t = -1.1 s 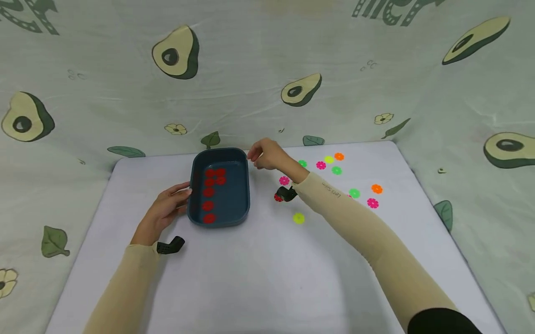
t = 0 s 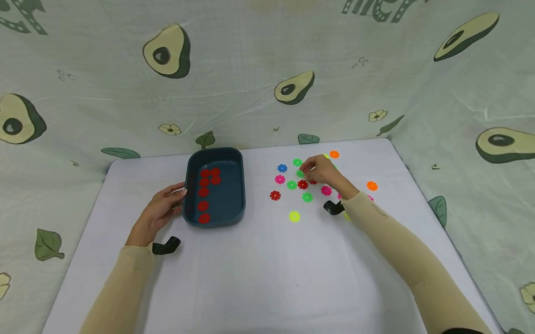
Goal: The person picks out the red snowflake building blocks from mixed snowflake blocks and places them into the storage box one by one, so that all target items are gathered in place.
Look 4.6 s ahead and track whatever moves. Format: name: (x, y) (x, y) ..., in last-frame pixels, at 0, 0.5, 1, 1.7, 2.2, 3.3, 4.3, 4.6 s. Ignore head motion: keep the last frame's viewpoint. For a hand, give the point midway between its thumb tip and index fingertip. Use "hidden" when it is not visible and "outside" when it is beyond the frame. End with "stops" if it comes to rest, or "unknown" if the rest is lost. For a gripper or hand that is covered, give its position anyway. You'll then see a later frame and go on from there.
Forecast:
red snowflake block: (313, 181) (313, 181) (313, 179) (312, 179) (309, 174) (253, 172) (216, 176) (212, 180)
right hand: (305, 174) (318, 178) (315, 178) (314, 180) (312, 174) (254, 171) (217, 175) (213, 180)

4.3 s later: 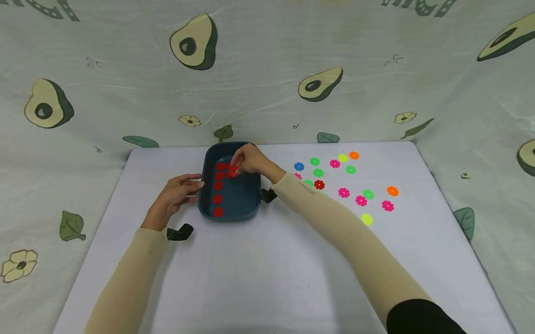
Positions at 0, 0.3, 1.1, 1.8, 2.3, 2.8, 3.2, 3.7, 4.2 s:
red snowflake block: (233, 172) (229, 175) (230, 184) stops
right hand: (234, 170) (230, 175) (231, 183) (232, 182) (243, 168) (284, 168) (308, 177) (322, 181) (327, 183)

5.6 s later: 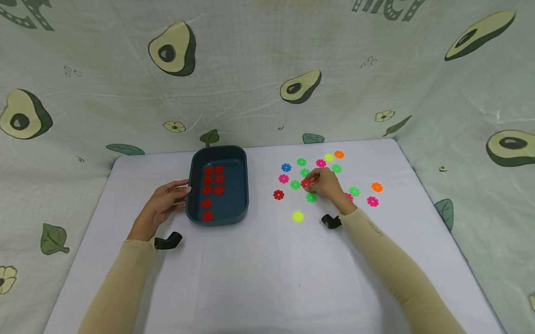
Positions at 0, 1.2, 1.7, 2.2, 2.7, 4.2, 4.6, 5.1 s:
red snowflake block: (306, 183) (295, 175) (282, 173) (270, 173) (259, 174) (219, 185) (213, 190) (212, 194)
right hand: (309, 186) (298, 174) (286, 171) (273, 173) (262, 173) (219, 185) (213, 190) (212, 193)

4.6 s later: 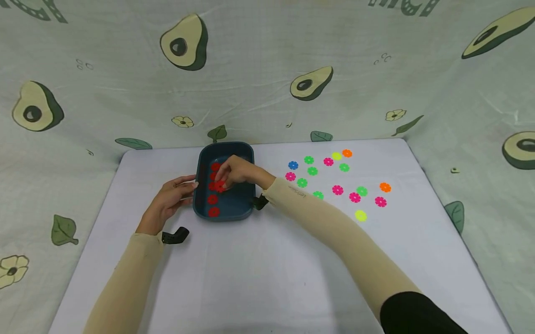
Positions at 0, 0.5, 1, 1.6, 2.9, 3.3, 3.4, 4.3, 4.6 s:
red snowflake block: (221, 186) (219, 191) (221, 195) (223, 198) stops
right hand: (220, 186) (219, 189) (221, 195) (224, 198) (234, 185) (254, 178) (262, 177) (291, 186) (291, 189)

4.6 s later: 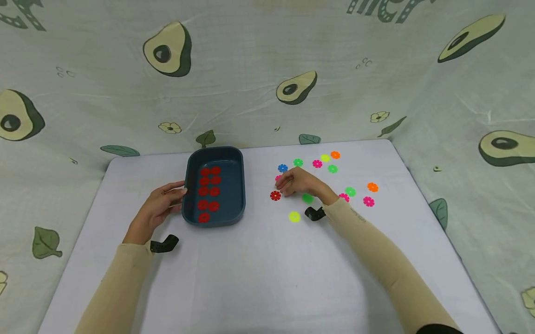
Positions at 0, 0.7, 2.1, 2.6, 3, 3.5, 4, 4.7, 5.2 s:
red snowflake block: (275, 196) (274, 195) (272, 190) (266, 183) (252, 182) (240, 182) (229, 186) (217, 196) (214, 203)
right hand: (280, 192) (275, 195) (275, 189) (268, 180) (255, 180) (242, 180) (229, 185) (216, 195) (213, 202)

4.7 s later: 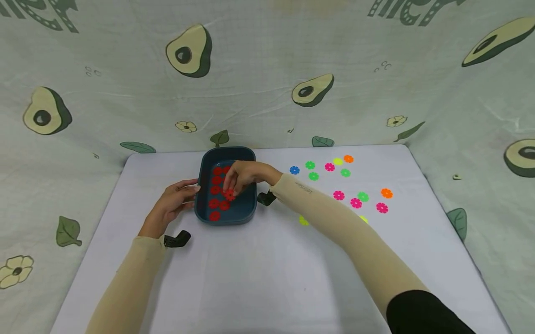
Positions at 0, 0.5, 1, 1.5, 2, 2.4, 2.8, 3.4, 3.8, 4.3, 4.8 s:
red snowflake block: (230, 195) (226, 202) (227, 206) (227, 212) (228, 213) stops
right hand: (229, 194) (226, 201) (226, 207) (227, 212) (227, 211) (227, 212) (227, 209) (246, 198) (269, 192) (308, 191) (344, 197)

